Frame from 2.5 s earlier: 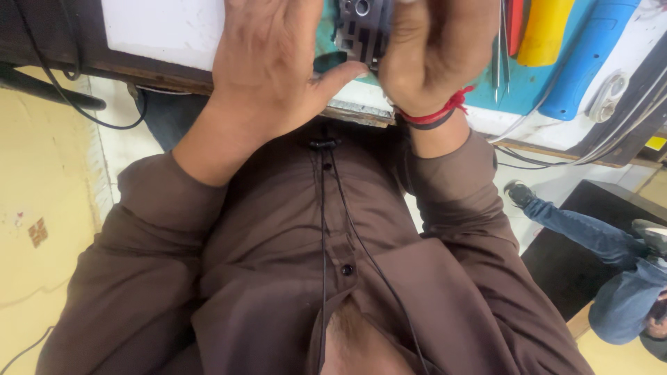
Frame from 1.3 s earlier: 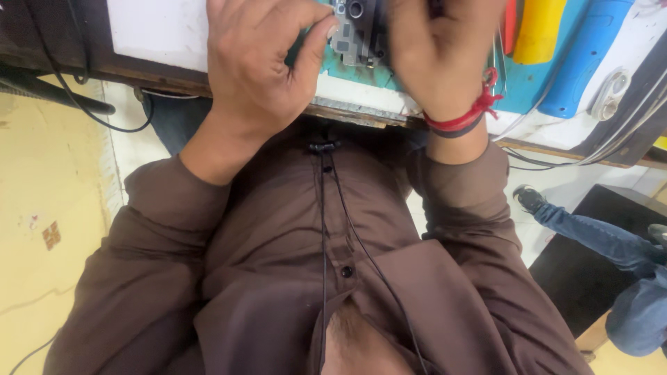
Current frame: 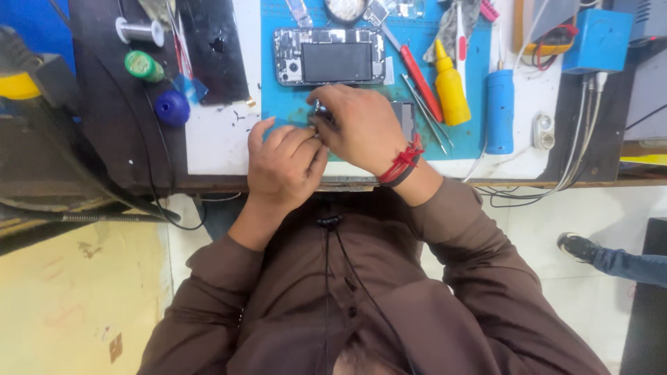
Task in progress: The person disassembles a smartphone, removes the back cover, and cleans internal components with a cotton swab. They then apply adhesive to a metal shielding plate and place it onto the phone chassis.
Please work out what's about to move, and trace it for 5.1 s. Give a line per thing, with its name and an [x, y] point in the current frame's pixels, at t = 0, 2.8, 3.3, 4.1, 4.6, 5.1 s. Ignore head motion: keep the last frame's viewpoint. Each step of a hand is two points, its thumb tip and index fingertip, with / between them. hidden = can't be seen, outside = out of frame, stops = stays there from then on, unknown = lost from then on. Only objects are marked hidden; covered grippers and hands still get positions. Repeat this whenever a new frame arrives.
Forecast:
phone back cover with metal plate: [365, 121] [330, 135] [330, 135] [330, 135] [326, 139] [325, 140]
blue precision screwdriver: [320, 109] [383, 198] [381, 194] [369, 166] [363, 152] [364, 149]
right hand: [316, 120]/[314, 102] [365, 164]/[371, 163] [365, 163]/[372, 162] [345, 164]/[356, 125] [341, 167]/[350, 124] [342, 170]/[354, 130]

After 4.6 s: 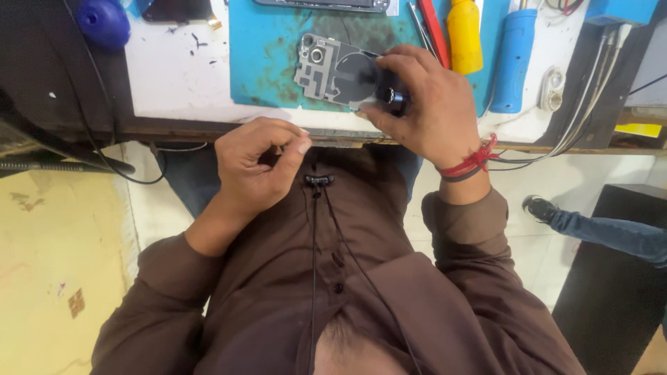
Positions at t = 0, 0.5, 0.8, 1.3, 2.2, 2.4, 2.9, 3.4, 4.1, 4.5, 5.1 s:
phone back cover with metal plate: [350, 75] [349, 76] [346, 70] [339, 78] [334, 83] [320, 89] [312, 91] [310, 90] [331, 93] [344, 122] [338, 133]
blue precision screwdriver: [394, 97] [395, 92] [410, 84] [407, 112] [466, 99] [442, 89] [402, 100] [399, 100] [476, 105] [401, 119] [402, 119]
left hand: [302, 137]/[297, 142] [292, 123]/[288, 110] [287, 110]/[263, 67] [312, 98]/[301, 29] [379, 118]/[365, 49] [371, 117]/[360, 53] [360, 114]/[351, 53] [359, 115]/[354, 52] [329, 45]/[354, 40] [312, 52]/[366, 76] [337, 85]/[369, 89]
right hand: [363, 113]/[383, 58] [364, 117]/[388, 66] [362, 117]/[393, 65] [345, 143]/[373, 79] [527, 90]/[461, 73] [462, 84]/[428, 83] [380, 85]/[384, 77] [374, 84]/[378, 74] [473, 91]/[443, 93] [389, 102]/[393, 57] [388, 109]/[389, 87]

